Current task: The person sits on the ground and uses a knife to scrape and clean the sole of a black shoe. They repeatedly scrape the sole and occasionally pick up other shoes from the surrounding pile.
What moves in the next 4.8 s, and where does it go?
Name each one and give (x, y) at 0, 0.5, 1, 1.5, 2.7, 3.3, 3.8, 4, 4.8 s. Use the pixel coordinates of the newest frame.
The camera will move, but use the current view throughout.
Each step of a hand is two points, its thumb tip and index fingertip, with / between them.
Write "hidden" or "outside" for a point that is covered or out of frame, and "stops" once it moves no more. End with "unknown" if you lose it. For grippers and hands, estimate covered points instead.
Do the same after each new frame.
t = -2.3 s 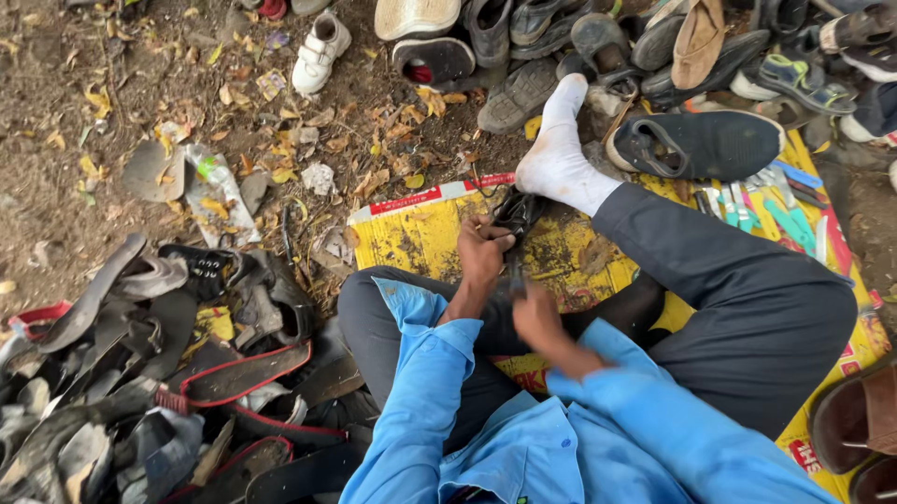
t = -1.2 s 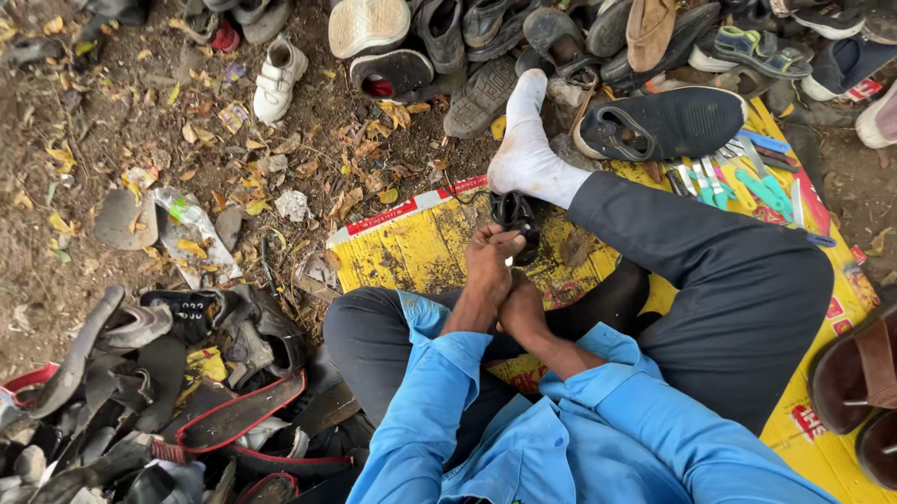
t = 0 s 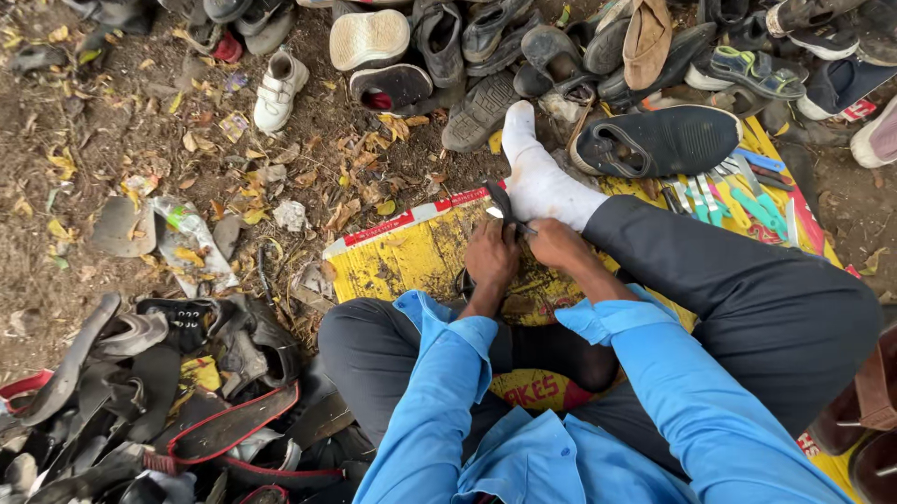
blue-handled knife: (510, 221) (524, 251) (517, 256) (516, 260) (526, 273) (530, 287) (511, 284) (516, 295) (479, 243)
black leather shoe: (498, 217) (499, 218) (495, 218) (492, 230) (487, 221) (492, 231) (486, 245) (481, 244) (459, 250)
left hand: (510, 225)/(500, 223) (507, 224)/(498, 221) (503, 219)/(496, 218) (493, 220)/(497, 228) (515, 235)/(486, 224) (495, 216)/(488, 222) (471, 217)/(483, 222) (477, 231)/(471, 233) (460, 248)/(444, 245)
right hand: (528, 234)/(531, 236) (527, 256)/(530, 256) (529, 265)/(527, 261) (521, 267)/(525, 266) (529, 287)/(533, 288) (535, 301)/(538, 299) (513, 303)/(513, 300) (520, 314)/(523, 310) (500, 263)/(490, 244)

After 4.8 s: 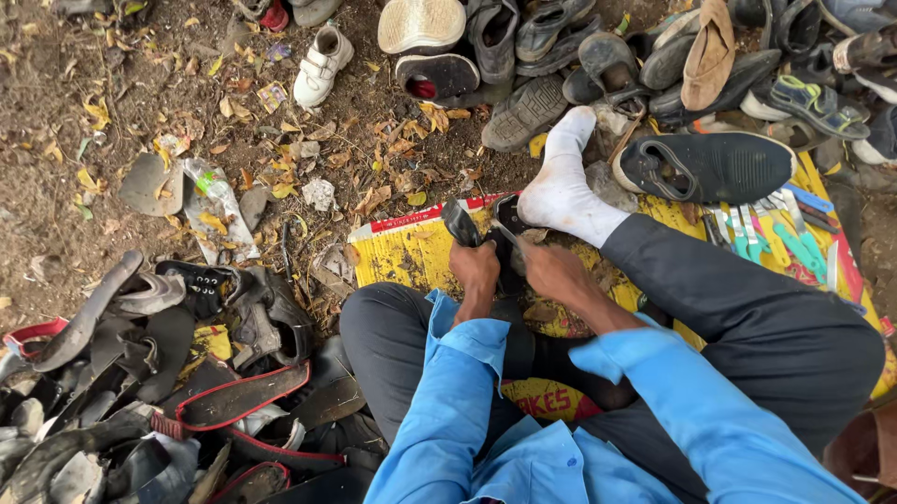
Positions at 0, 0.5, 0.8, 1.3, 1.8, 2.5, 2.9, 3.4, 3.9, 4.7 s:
blue-handled knife: (510, 237) (511, 267) (528, 281) (546, 278) (534, 269) (528, 269) (519, 265) (533, 273) (535, 261) (561, 265)
black leather shoe: (488, 241) (483, 254) (482, 265) (443, 277) (498, 222) (497, 230) (496, 237) (478, 227) (411, 290) (280, 414)
black shoe sole: (510, 214) (510, 214) (510, 214) (510, 214) (510, 214) (510, 214) (510, 214) (510, 214) (510, 214) (432, 238)
left hand: (490, 239)/(473, 234) (483, 249)/(470, 247) (489, 266)/(475, 265) (450, 275)/(412, 270) (505, 240)/(484, 235) (497, 242)/(477, 226) (494, 244)/(477, 237) (475, 227)/(459, 229) (238, 324)/(223, 318) (410, 291)/(410, 260)
right hand: (528, 260)/(520, 239) (524, 276)/(515, 262) (554, 307)/(543, 293) (573, 305)/(564, 283) (549, 289)/(547, 271) (540, 285)/(536, 272) (531, 283)/(528, 263) (557, 301)/(546, 273) (527, 288)/(539, 267) (558, 296)/(566, 281)

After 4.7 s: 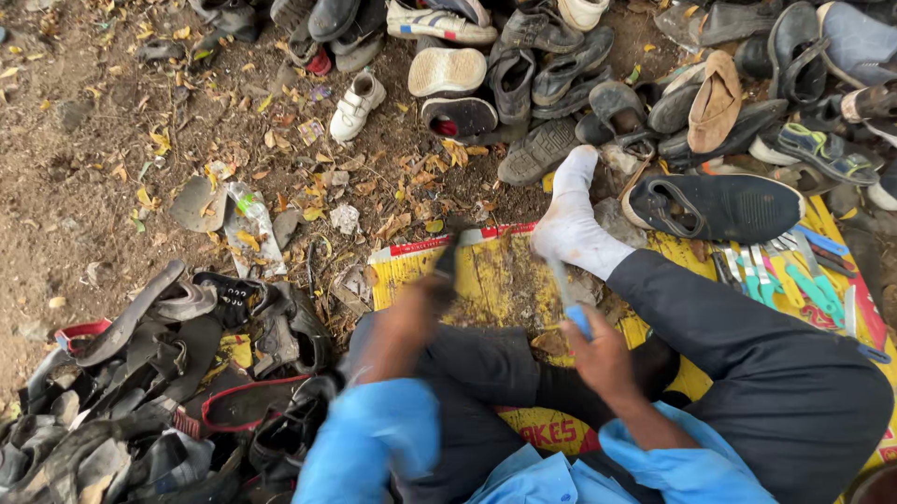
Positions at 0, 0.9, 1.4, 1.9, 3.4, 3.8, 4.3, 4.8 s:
blue-handled knife: (568, 297) (569, 274) (573, 294) (563, 320) (524, 291) (546, 304) (548, 332) (576, 362)
dusty grey-black shoe: (537, 151) (506, 159) (484, 260) (523, 279) (530, 273) (539, 275) (543, 276) (560, 277)
left hand: (424, 315)/(426, 285) (487, 172)/(479, 175) (463, 291)/(450, 268) (522, 316)/(522, 305) (517, 288)/(514, 284) (541, 298)/(535, 292) (545, 303)/(542, 298) (572, 302)/(574, 298)
right hand: (564, 326)/(572, 312) (562, 295)/(561, 292) (565, 319)/(564, 312) (562, 356)/(558, 342) (534, 314)/(539, 320) (548, 309)/(546, 318) (547, 347)/(552, 354) (574, 383)/(580, 383)

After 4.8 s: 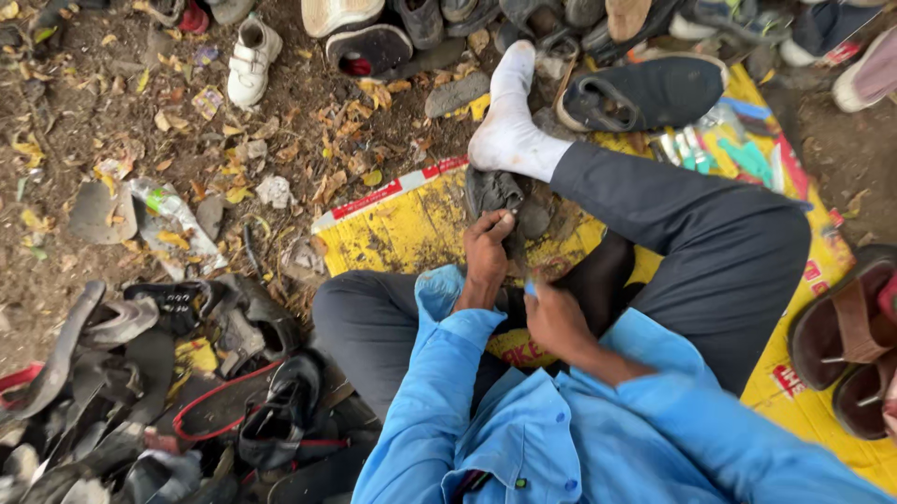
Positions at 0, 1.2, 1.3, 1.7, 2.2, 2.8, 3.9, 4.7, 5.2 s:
blue-handled knife: (526, 277) (534, 244) (528, 260) (526, 244) (525, 270) (519, 233) (488, 281) (501, 236) (508, 269)
dusty grey-black shoe: (493, 199) (506, 199) (507, 196) (508, 196) (516, 202) (470, 218) (466, 204) (471, 202) (481, 190)
left hand: (510, 220)/(512, 216) (541, 242)/(529, 230) (542, 230)/(529, 222) (535, 204)/(530, 201) (531, 226)/(533, 205) (499, 221)/(490, 209) (474, 198)/(465, 191) (488, 192)/(469, 195) (488, 174)/(483, 183)
right hand: (528, 297)/(534, 295) (524, 272)/(530, 271) (525, 283)/(531, 277) (519, 262)/(517, 267) (519, 282)/(514, 286) (523, 246)/(527, 247) (499, 300)/(501, 297) (502, 239)/(508, 240) (523, 283)/(530, 283)

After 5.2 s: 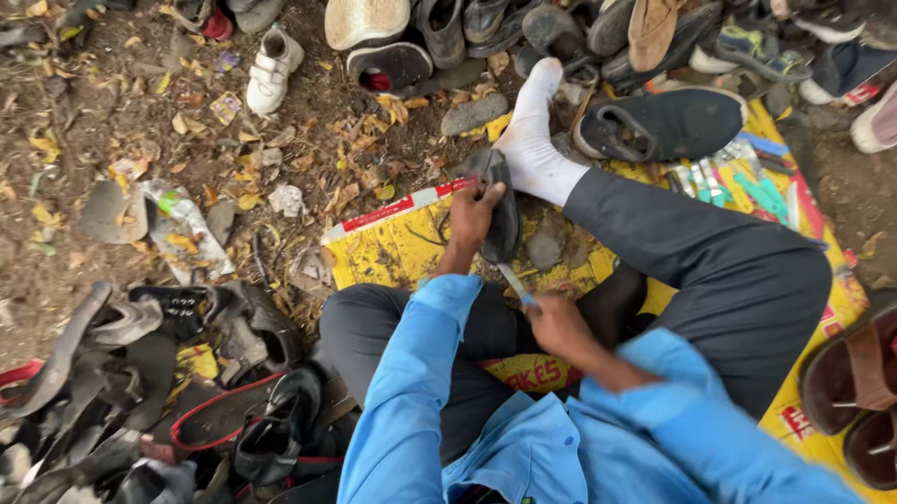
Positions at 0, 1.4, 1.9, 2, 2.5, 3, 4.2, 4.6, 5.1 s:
blue-handled knife: (517, 287) (477, 187) (485, 200) (471, 200) (504, 271) (506, 240) (540, 231) (550, 243) (500, 255)
dusty grey-black shoe: (495, 207) (471, 230) (458, 230) (454, 232) (418, 257) (411, 243) hidden hidden hidden
dark grey shoe sole: hidden hidden hidden hidden (500, 233) (500, 233) (500, 233) (265, 232) hidden
left hand: (503, 191)/(497, 200) (465, 195)/(456, 206) (470, 200)/(465, 204) (468, 203)/(463, 207) (422, 225)/(418, 228) (446, 210)/(431, 205) (456, 298)/(462, 293) (272, 273)/(258, 269) (442, 127)/(441, 95)
right hand: (531, 302)/(539, 302) (493, 200)/(488, 188) (509, 225)/(502, 208) (498, 220)/(486, 204) (529, 291)/(515, 273) (521, 256)/(514, 239) (527, 266)/(540, 262) (542, 268)/(549, 270) (502, 279)/(511, 283)

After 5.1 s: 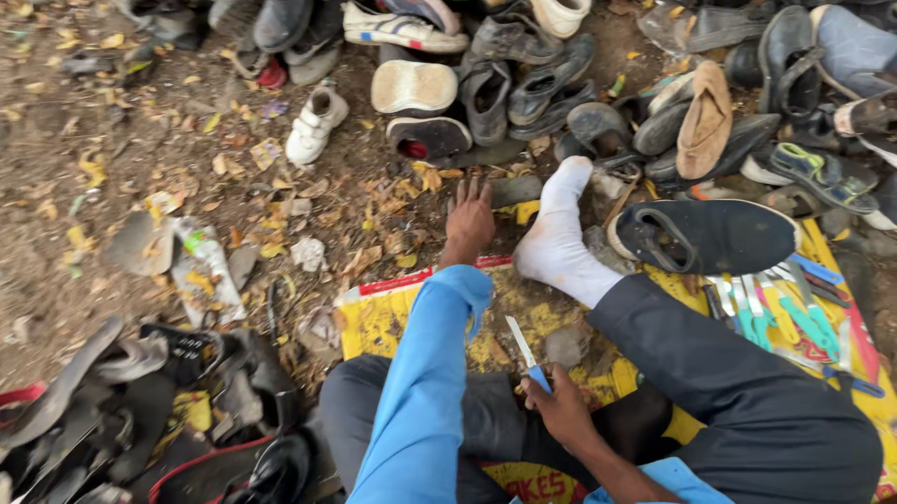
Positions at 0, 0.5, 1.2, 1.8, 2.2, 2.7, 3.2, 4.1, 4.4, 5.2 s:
blue-handled knife: (527, 356) (523, 350) (543, 337) (560, 352) (552, 341) (535, 324) (527, 348) (508, 311) (527, 324) (535, 327)
grey and yellow insole: (513, 192) (513, 192) (470, 280) (508, 283) (510, 282) (508, 282) (501, 285) (486, 294) (475, 258) (506, 261)
left hand: (483, 214)/(486, 185) (486, 219)/(480, 195) (461, 305)/(461, 295) (530, 315)/(495, 286) (523, 310)/(508, 294) (516, 304)/(509, 300) (500, 293)/(492, 281) (458, 283)/(468, 276) (486, 291)/(483, 283) (511, 329)/(513, 317)
right hand: (527, 382)/(535, 387) (524, 377)/(533, 378) (537, 361)/(547, 369) (561, 379)/(560, 383) (557, 368)/(556, 372) (543, 338)/(545, 330) (534, 363)/(536, 349) (517, 335)/(524, 337) (537, 347)/(542, 346) (547, 346)/(549, 332)

